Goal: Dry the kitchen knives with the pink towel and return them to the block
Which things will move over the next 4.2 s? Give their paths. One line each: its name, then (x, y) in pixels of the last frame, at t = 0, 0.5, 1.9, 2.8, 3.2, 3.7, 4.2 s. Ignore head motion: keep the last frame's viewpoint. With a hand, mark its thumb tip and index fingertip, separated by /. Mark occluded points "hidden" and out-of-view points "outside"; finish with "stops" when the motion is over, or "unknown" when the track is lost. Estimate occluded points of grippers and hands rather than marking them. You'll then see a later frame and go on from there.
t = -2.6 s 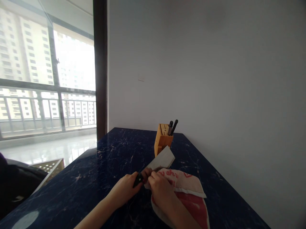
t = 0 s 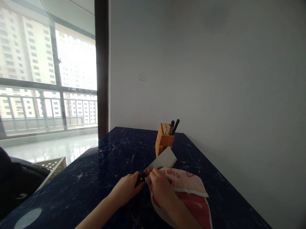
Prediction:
pink and red towel: (184, 192) (191, 192) (183, 192) stops
right hand: (155, 178)/(148, 180) (168, 175)/(162, 176) (150, 175)/(144, 174) (151, 175)/(145, 175) (152, 176)/(145, 175) (154, 177)/(147, 177) (154, 177)/(146, 178)

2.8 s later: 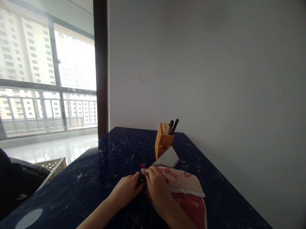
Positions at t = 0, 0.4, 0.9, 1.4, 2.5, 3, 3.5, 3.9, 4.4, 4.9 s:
steel cleaver with black handle: (157, 163) (158, 164) (158, 165) (157, 165) (157, 164) (157, 164) (157, 165) (156, 165) (154, 167) (151, 169)
pink and red towel: (181, 191) (182, 192) (182, 192) (182, 193) (181, 192) (182, 193) (182, 193) (182, 193) (185, 193) (194, 192)
left hand: (143, 183)/(142, 181) (143, 183)/(141, 181) (143, 183)/(141, 182) (143, 183)/(140, 181) (143, 182)/(141, 181) (143, 183)/(140, 182) (142, 183)/(141, 182) (143, 182)/(141, 181) (141, 181)/(138, 182) (136, 180)/(133, 180)
right hand: (150, 175)/(144, 175) (151, 176)/(145, 175) (154, 177)/(146, 177) (153, 177)/(146, 178) (153, 176)/(146, 176) (153, 177)/(146, 177) (152, 178)/(145, 178) (154, 180)/(147, 180) (164, 177)/(156, 178) (171, 167)/(166, 169)

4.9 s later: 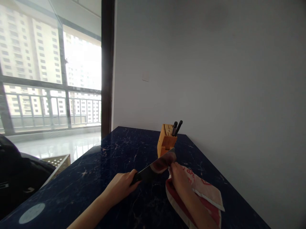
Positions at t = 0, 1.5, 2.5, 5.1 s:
steel cleaver with black handle: (154, 169) (130, 157) (119, 166) (126, 176)
pink and red towel: (197, 194) (196, 191) hidden (185, 187)
left hand: (139, 180)/(136, 180) (132, 161)/(140, 162) (134, 162)/(128, 181) (146, 174)/(146, 172)
right hand: (174, 168)/(169, 170) (148, 184)/(145, 195) unknown

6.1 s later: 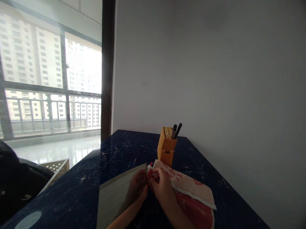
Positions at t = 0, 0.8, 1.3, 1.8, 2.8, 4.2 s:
steel cleaver with black handle: (128, 192) (125, 187) (128, 193) (124, 187) (125, 187) (128, 195)
left hand: (149, 179)/(149, 175) (147, 182)/(148, 180) (149, 182)/(148, 180) (147, 183)/(149, 178) (148, 182)/(150, 178) (150, 183)/(148, 181)
right hand: (152, 178)/(150, 175) (153, 185)/(150, 180) (153, 180)/(151, 179) (152, 185)/(151, 180) (153, 183)/(151, 179) (155, 184)/(152, 180)

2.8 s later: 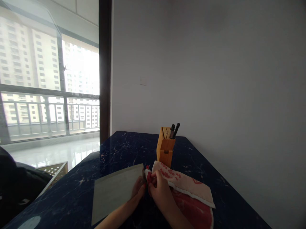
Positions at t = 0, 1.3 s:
steel cleaver with black handle: (124, 188) (127, 196)

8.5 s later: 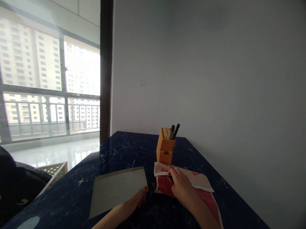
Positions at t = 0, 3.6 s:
pink and red towel: (188, 188) (190, 196)
right hand: (177, 186)/(167, 178) (158, 181)/(152, 184)

